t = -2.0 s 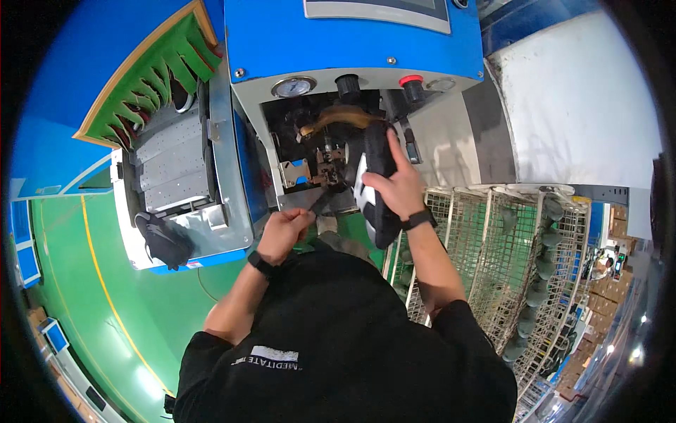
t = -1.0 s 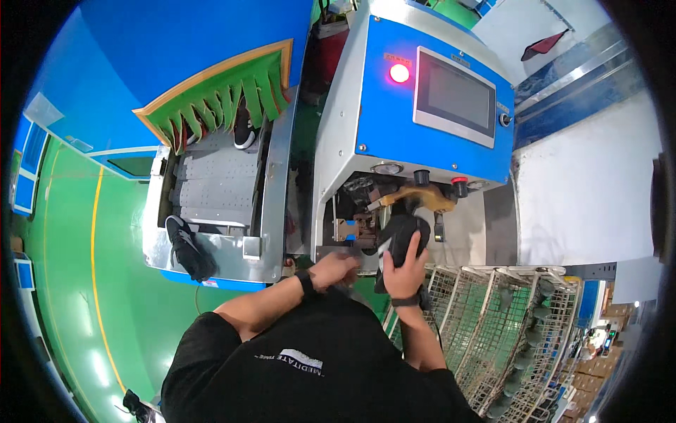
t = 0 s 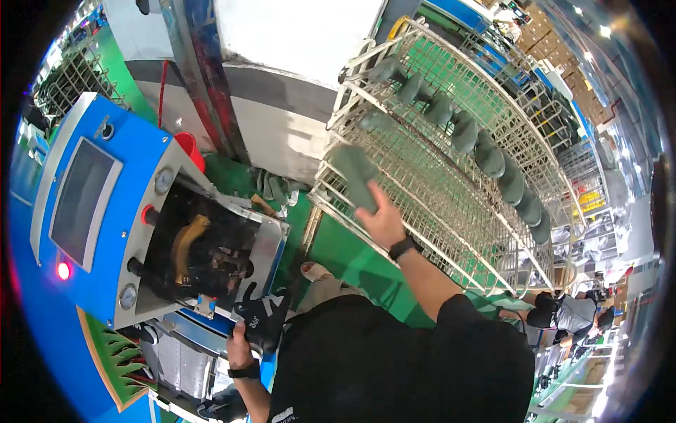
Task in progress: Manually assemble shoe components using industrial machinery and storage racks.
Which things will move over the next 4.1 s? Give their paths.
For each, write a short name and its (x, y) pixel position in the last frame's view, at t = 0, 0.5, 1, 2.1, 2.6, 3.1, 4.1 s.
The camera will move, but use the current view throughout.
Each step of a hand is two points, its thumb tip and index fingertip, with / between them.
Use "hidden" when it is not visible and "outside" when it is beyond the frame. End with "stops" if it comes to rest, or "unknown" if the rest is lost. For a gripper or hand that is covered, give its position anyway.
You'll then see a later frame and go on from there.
black sneaker with white stripes: (224, 405) (224, 405) outside hidden hidden hidden hidden
black sneaker with white stripes: (264, 317) (250, 356) (231, 408) hidden hidden hidden hidden
black sneaker with white stripes: (143, 333) (143, 333) (143, 333) (143, 333) (143, 336) (153, 372) (238, 308)
green shoe last: (357, 174) hidden hidden hidden hidden (392, 146) (392, 146)
left hand: (239, 323)/(244, 319) (257, 388)/(256, 384) (255, 412)/(258, 415) (273, 389)/(269, 389) (152, 330)/(153, 340) (179, 379)/(163, 380) (268, 317)/(262, 319)
right hand: (357, 214)/(368, 185) (387, 151)/(386, 144) (252, 256)/(242, 247) (122, 332)/(98, 319) (131, 308)/(121, 307) (129, 322)/(116, 321) (263, 314)/(217, 291)

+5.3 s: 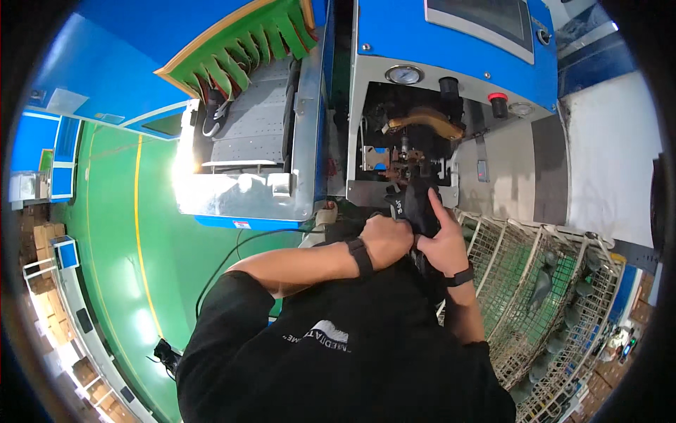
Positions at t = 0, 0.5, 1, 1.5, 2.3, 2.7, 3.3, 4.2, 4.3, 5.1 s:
black sneaker with white stripes: (420, 217) (438, 235) (450, 232) (450, 245) (428, 165) (428, 155) (399, 259) (436, 289) (448, 301) (456, 306)
green shoe last: hidden hidden hidden (399, 209) hidden hidden (421, 180) (519, 375) (511, 413) outside
left hand: (399, 240)/(393, 231) (390, 250)/(383, 246) (411, 252)/(401, 221) (394, 278)/(390, 274) (371, 222)/(368, 222) (375, 212)/(370, 213) (396, 227)/(388, 260) (407, 282)/(414, 260) (420, 288)/(431, 270) (456, 295)/(458, 280)
right hand: (417, 239)/(433, 190) (416, 244)/(425, 198) (422, 242)/(446, 195) (436, 233)/(442, 202) (418, 159)/(439, 122) (420, 161)/(449, 128) (409, 277)/(425, 247) (475, 378)/(498, 387) (475, 405)/(490, 420) outside

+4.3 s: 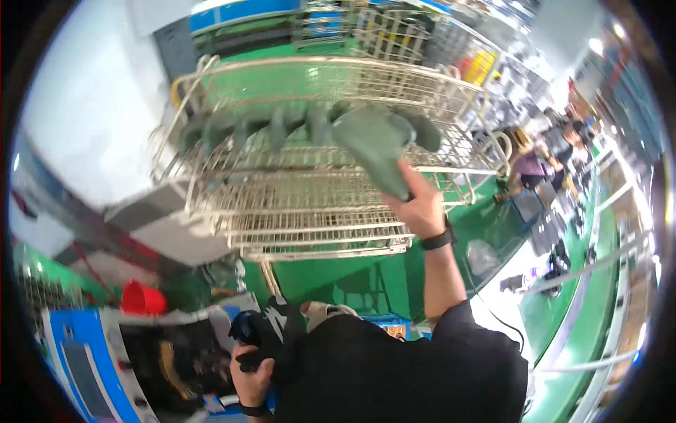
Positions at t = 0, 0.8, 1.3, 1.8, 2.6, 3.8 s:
black sneaker with white stripes: (268, 333) (288, 289) outside outside stops
black sneaker with white stripes: outside outside outside outside outside (202, 356)
green shoe last: (375, 148) (440, 131) hidden hidden hidden (447, 133)
left hand: (269, 363)/(254, 353) (275, 300)/(265, 296) outside outside outside (241, 387)/(247, 385)
right hand: (387, 201)/(401, 162) (446, 140)/(445, 123) (315, 167)/(311, 160) outside outside (201, 361)/(167, 354)

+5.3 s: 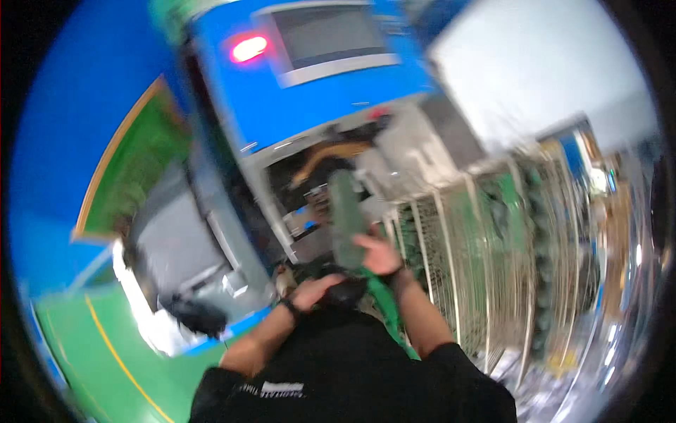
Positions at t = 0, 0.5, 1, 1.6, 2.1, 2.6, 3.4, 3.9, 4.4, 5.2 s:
black sneaker with white stripes: (195, 314) (195, 314) (195, 314) (195, 314) (195, 314) (182, 336) outside hidden hidden hidden
black sneaker with white stripes: (343, 291) (395, 286) (459, 292) (497, 270) (324, 339) (187, 346) outside hidden hidden hidden
green shoe last: (346, 219) (507, 270) (531, 362) stops
left hand: (337, 274)/(343, 279) (333, 266)/(332, 262) (415, 261)/(412, 249) (439, 279)/(422, 269) (310, 313)/(299, 301) (220, 336)/(211, 340) outside (261, 309)/(260, 309) (322, 271)/(316, 269) (469, 194)/(466, 190)
right hand: (358, 244)/(355, 228) (488, 301)/(507, 286) (530, 363)/(538, 360) (528, 330)/(537, 328) (448, 260)/(452, 239) (372, 254)/(365, 232) (329, 262)/(311, 249) (352, 282)/(347, 270) (492, 226)/(500, 223) (463, 213)/(474, 220)

